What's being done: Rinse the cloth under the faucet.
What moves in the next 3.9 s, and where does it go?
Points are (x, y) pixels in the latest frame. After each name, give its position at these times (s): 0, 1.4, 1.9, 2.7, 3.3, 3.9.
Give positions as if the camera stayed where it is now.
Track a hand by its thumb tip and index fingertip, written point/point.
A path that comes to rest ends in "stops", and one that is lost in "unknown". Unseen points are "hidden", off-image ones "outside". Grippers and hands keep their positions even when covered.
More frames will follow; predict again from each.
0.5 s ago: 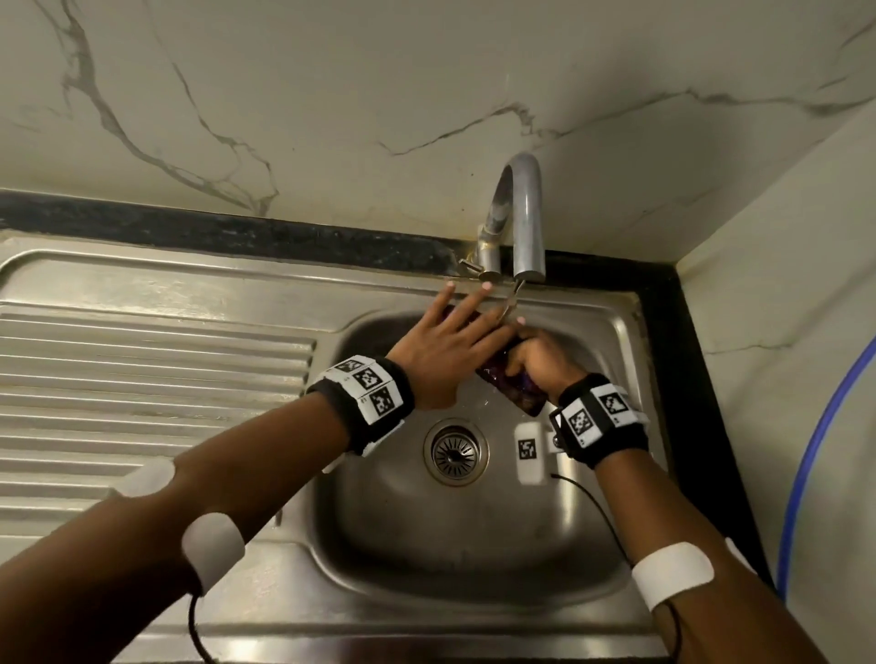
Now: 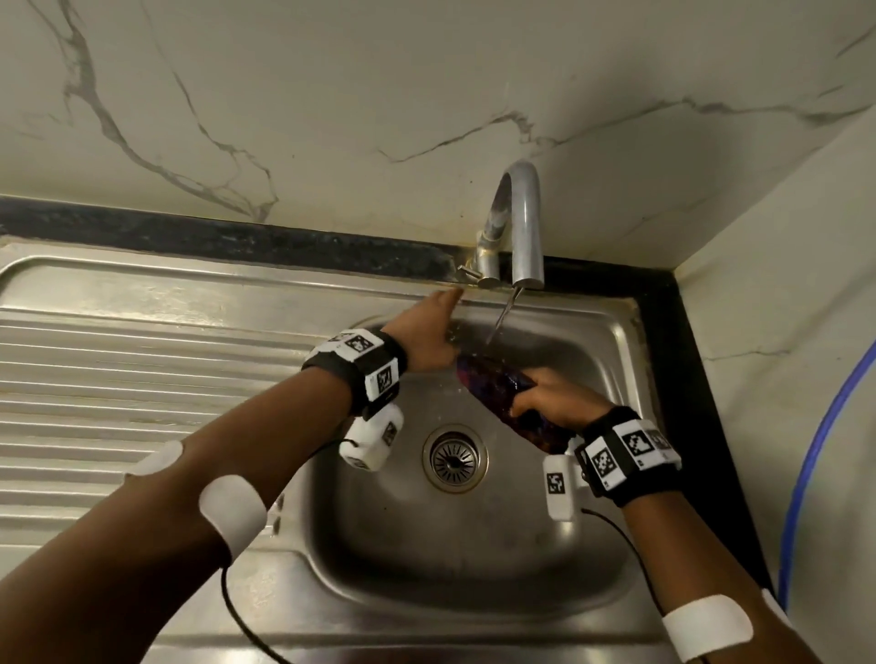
purple and orange checkered cloth: (506, 397) (520, 415) (488, 405) (492, 390) (493, 390) (507, 397)
left hand: (464, 349)/(463, 285) (478, 377)/(497, 353) (473, 430)/(470, 436) (464, 377)/(477, 347) (469, 385)/(477, 361) (499, 454)/(494, 434)
right hand: (506, 409)/(497, 397) (493, 425)/(493, 416) (501, 419)/(500, 403) (472, 430)/(475, 372) (507, 407)/(502, 390) (505, 382)/(510, 373)

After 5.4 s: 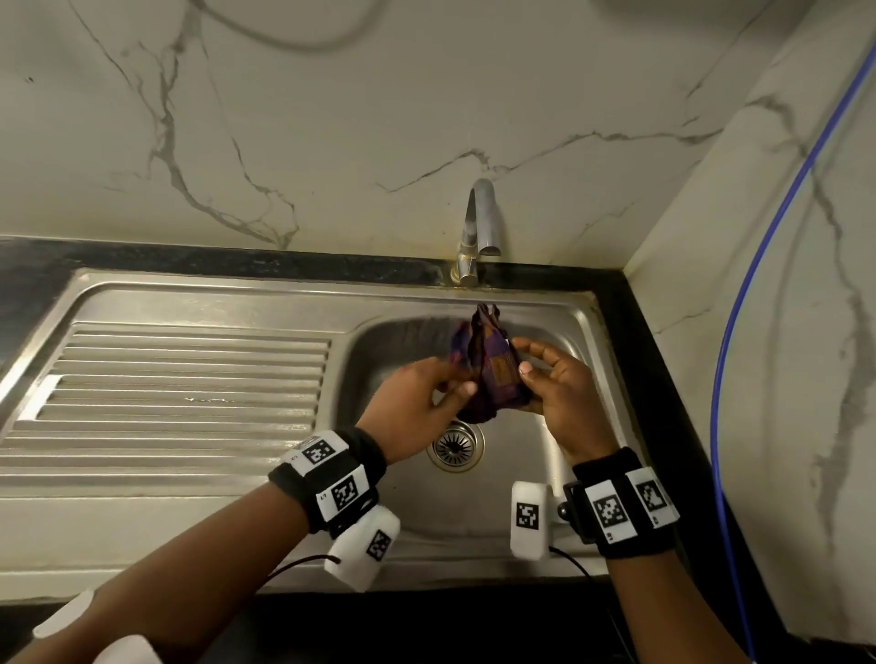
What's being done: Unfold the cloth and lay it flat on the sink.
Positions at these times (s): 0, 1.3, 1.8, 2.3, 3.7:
purple and orange checkered cloth: (487, 364) (342, 357) (243, 214) outside (125, 399)
left hand: (468, 385)/(470, 384) (184, 240)/(212, 216) outside outside (78, 491)/(114, 397)
right hand: (521, 364)/(508, 342) (562, 327)/(563, 327) unknown

